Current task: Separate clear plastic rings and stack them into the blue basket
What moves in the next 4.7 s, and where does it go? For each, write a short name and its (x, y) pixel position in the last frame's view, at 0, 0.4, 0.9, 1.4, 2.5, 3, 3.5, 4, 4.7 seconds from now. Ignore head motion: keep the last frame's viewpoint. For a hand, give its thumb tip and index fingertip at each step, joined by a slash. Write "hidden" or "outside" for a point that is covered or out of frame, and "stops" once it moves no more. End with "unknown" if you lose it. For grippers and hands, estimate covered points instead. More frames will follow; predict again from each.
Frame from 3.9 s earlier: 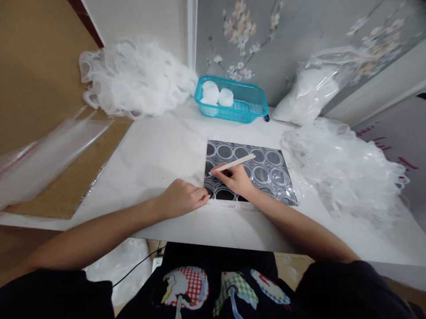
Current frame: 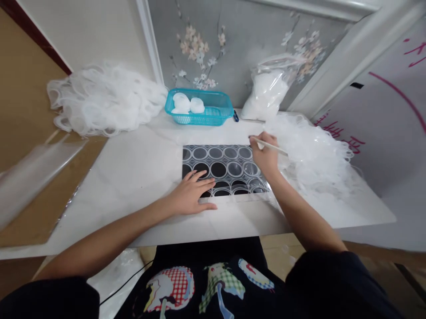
white pen-shaped craft knife: (268, 145) (276, 160) (275, 169) (254, 168) (289, 162) (277, 169) (275, 175) (326, 117) (213, 157)
small stack of clear plastic discs: hidden (240, 161) (248, 155) (236, 167) (259, 156) (253, 164) (252, 166) hidden hidden
left hand: (216, 205)/(216, 183) (197, 172)/(197, 175) (202, 173)/(201, 178) (202, 169)/(202, 174) (242, 201)/(234, 181) (249, 191)/(235, 176) (254, 198)/(248, 179) (250, 204)/(247, 180) (204, 218)/(200, 190)
right hand: (252, 139)/(251, 145) (250, 159)/(257, 166) (249, 163)/(251, 168) (239, 171)/(243, 174) (267, 154)/(267, 158) (256, 169)/(257, 171) (255, 172)/(253, 175) (313, 121)/(312, 121) (194, 173)/(194, 169)

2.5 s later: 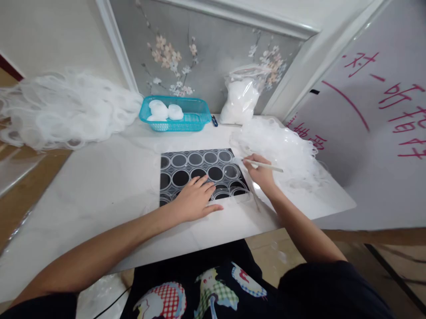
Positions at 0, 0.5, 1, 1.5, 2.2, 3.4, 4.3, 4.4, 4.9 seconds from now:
white pen-shaped craft knife: (264, 165) (254, 172) (253, 178) (290, 122) (191, 166) (207, 160) (205, 177) stops
small stack of clear plastic discs: (237, 161) (232, 170) (231, 171) hidden hidden hidden hidden hidden hidden
left hand: (223, 208)/(216, 188) (230, 197)/(216, 183) (235, 204)/(229, 184) (232, 210)/(228, 186) (184, 232)/(180, 202) (178, 219)/(174, 203) (183, 223)/(182, 198) stops
right hand: (243, 159)/(245, 163) (235, 174)/(236, 175) (234, 177)/(233, 180) (281, 126)/(280, 126) (171, 184)/(172, 180) (186, 156)/(184, 160) (183, 184)/(181, 186) stops

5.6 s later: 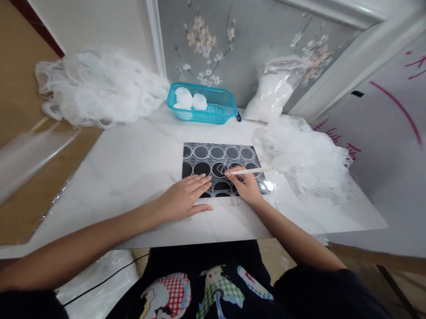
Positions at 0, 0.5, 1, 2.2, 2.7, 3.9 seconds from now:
white pen-shaped craft knife: (248, 171) (245, 172) (278, 145) (275, 168) (272, 171) (314, 136)
left hand: (213, 209)/(212, 185) (220, 210)/(215, 185) (221, 213)/(217, 184) (245, 200)/(239, 178) (255, 204)/(250, 181) (254, 147)/(252, 140)
right hand: (229, 172)/(227, 174) (225, 175)/(221, 176) (260, 145)/(252, 145) (265, 163)/(261, 166) (259, 170)/(254, 173) (319, 129)/(316, 134)

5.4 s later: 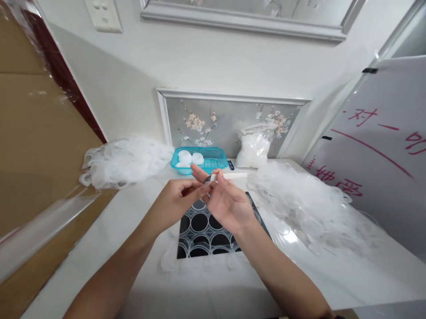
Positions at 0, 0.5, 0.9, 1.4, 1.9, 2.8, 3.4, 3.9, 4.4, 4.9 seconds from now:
white pen-shaped craft knife: (228, 176) (243, 164) (253, 168) (246, 173) (258, 186) (240, 232) (246, 197) (255, 212) stops
small stack of clear plastic discs: (208, 181) (220, 190) (224, 195) (225, 199) (216, 196) (203, 193) (191, 178) (184, 162) stops
left hand: (210, 187)/(210, 195) (213, 209)/(206, 221) (212, 218)/(200, 232) (213, 227)/(180, 234) unknown
right hand: (218, 173)/(214, 176) (246, 157)/(238, 163) (256, 161)/(243, 169) (253, 165)/(247, 172) (235, 220)/(229, 226) (192, 250)/(191, 252) (210, 210)/(203, 210) (238, 217)/(235, 221) stops

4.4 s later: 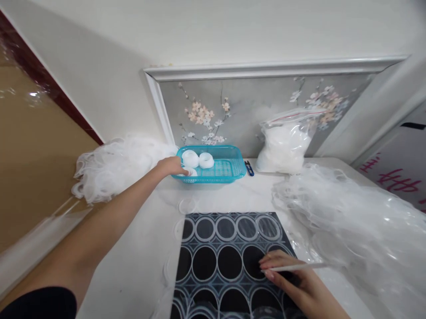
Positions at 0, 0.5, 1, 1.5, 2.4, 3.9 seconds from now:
white pen-shaped craft knife: (295, 267) (296, 266) (296, 265) (295, 265) (293, 265) outside
left hand: (190, 175)/(179, 172) (185, 173)/(181, 169) (185, 173)/(183, 168) (188, 172)/(195, 165) (189, 171)/(196, 171) (192, 216)/(187, 203)
right hand: (268, 272)/(262, 271) (268, 271)/(260, 271) (268, 269)/(261, 266) (266, 268)/(259, 268) (264, 269)/(258, 268) outside

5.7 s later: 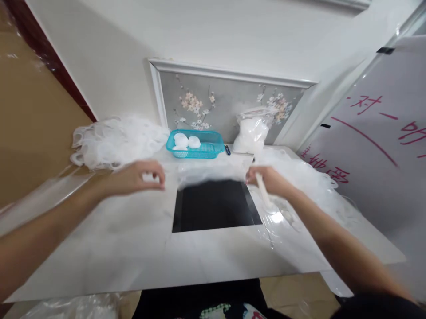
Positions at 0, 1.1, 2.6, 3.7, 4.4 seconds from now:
white pen-shaped craft knife: (262, 188) (241, 159) (252, 207) (196, 186) (204, 215)
translucent plastic sheet of die-cut rings: (212, 174) (210, 196) (211, 187) (210, 193) (210, 193)
left hand: (165, 188)/(161, 186) (178, 172)/(177, 173) (175, 199)/(173, 202) (181, 224)/(181, 209) (182, 227)/(181, 210)
right hand: (244, 192)/(251, 194) (235, 156)/(242, 156) (249, 200)/(249, 204) (183, 194)/(186, 199) (185, 209)/(185, 212)

